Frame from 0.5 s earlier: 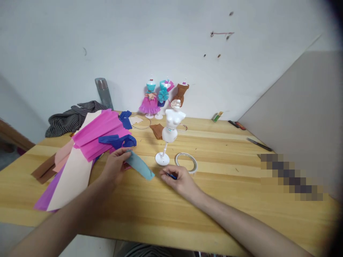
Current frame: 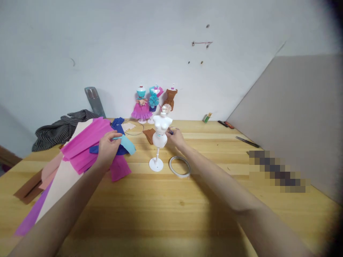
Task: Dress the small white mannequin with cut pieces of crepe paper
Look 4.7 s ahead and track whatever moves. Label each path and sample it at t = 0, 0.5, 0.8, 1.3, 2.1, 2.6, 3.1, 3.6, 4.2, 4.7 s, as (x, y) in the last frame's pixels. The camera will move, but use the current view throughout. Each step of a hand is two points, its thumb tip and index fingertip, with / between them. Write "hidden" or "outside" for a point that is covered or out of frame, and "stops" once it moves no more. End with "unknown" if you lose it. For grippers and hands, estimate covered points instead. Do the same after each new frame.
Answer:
light blue crepe paper piece: (132, 161) (130, 148) stops
blue thread snips: (171, 132) (173, 129) (200, 145) (191, 164) (168, 175) (181, 166) (174, 162) (175, 162) (172, 164) (171, 167)
brown crepe paper sheet: (149, 135) (168, 134) (186, 150) (175, 179) (147, 177) (161, 189) (162, 174) (161, 174) (155, 176) (154, 182)
right hand: (164, 132)/(165, 136) (165, 130)/(168, 133) (194, 146)/(197, 151) (184, 169)/(185, 169) (168, 177)/(167, 177) (173, 173)/(175, 172) (164, 168)/(167, 167) (167, 166)/(169, 169) (163, 168)/(164, 166) (162, 171)/(166, 174)

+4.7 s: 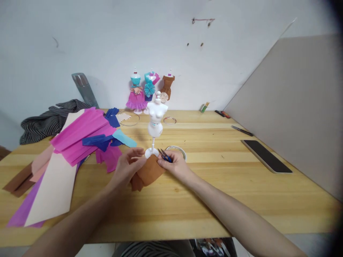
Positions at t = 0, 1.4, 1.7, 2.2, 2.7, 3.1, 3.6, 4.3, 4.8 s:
blue thread snips: (166, 157) (166, 160) (163, 158) (169, 163) (167, 164) stops
brown crepe paper sheet: (147, 172) (147, 180) (144, 180) (144, 182) (145, 183) stops
left hand: (148, 159)/(145, 152) (154, 167)/(155, 170) (150, 163)/(151, 164) (150, 166)/(151, 165) (150, 166)/(153, 163) (151, 167)/(152, 167) stops
right hand: (157, 161)/(161, 164) (156, 163)/(163, 167) (164, 158)/(167, 166) (163, 167)/(168, 171) (161, 166)/(160, 166) (161, 166)/(160, 165) (162, 167)/(160, 165) (161, 167)/(161, 166) (162, 166)/(163, 167)

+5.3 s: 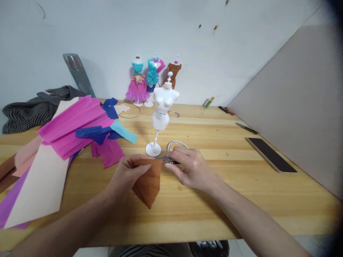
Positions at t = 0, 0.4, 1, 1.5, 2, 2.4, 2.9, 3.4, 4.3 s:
blue thread snips: (170, 161) (170, 160) (168, 161) (167, 161) (166, 163) (165, 163) (164, 163) stops
brown crepe paper sheet: (148, 183) (148, 182) (150, 184) (149, 184) (148, 185) (147, 186) (146, 190) stops
left hand: (153, 165)/(155, 162) (154, 166)/(155, 162) (160, 173)/(164, 164) (159, 168)/(159, 167) (157, 168)/(157, 168) (157, 168)/(156, 171) (157, 169)/(154, 173) (157, 169)/(154, 173) (158, 171)/(157, 175)

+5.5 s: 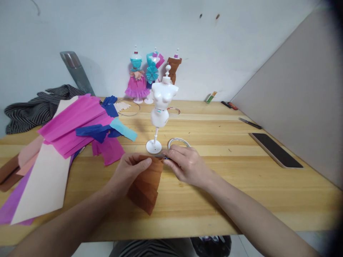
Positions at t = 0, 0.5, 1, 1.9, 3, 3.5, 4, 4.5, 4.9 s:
blue thread snips: (165, 157) (165, 158) (164, 159) (167, 155) (164, 158) (164, 158) (164, 158) (165, 158) (171, 152)
left hand: (154, 160)/(158, 158) (157, 161)/(160, 164) (157, 163)/(160, 166) (156, 160)/(158, 164) (157, 163)/(160, 167) (157, 163)/(158, 170) (157, 162)/(156, 172) (157, 161)/(159, 167) (156, 160)/(158, 164)

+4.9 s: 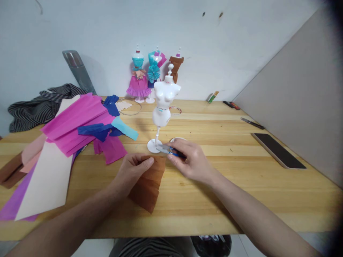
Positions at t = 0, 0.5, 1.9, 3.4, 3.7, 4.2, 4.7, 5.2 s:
blue thread snips: (172, 151) (170, 155) (179, 152) (172, 157) (168, 156) (166, 157) (173, 156) (170, 161)
brown crepe paper sheet: (147, 183) (147, 194) (149, 192) (150, 190) (150, 190) (150, 191) (148, 192) (146, 193)
left hand: (158, 159)/(159, 163) (159, 157)/(162, 158) (153, 153)/(154, 159) (154, 157)/(157, 160) (155, 157)/(158, 161) (156, 158)/(158, 163) (155, 156)/(156, 162) (155, 155)/(156, 160)
right hand: (168, 155)/(163, 150) (158, 157)/(165, 161) (171, 154)/(166, 151) (169, 159)/(160, 150) (168, 158)/(158, 149) (168, 158)/(158, 153) (163, 158)/(170, 161) (159, 164)/(166, 166)

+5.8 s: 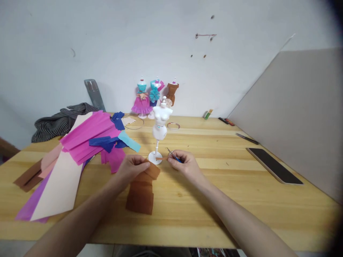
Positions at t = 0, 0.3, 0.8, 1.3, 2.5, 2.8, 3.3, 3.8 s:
blue thread snips: (176, 157) (176, 158) (177, 162) (168, 178) (171, 184) stops
brown crepe paper sheet: (142, 188) (132, 168) (135, 162) stops
narrow brown crepe paper strip: (162, 158) (162, 158) (157, 162) (146, 148) (165, 106) (166, 106) (165, 120) (170, 137)
left hand: (152, 165)/(149, 169) (128, 146)/(127, 140) (153, 159)/(154, 152) (146, 146)/(143, 150) (160, 104)/(160, 106) (162, 106)/(160, 108) (155, 98)/(155, 114) (170, 145)/(166, 146)
right hand: (167, 158)/(172, 164) (168, 159)/(172, 165) (162, 165)/(167, 170) (169, 181)/(166, 179) (172, 107)/(173, 114) (173, 105)/(175, 113) (175, 114)/(181, 124) (171, 132)/(179, 137)

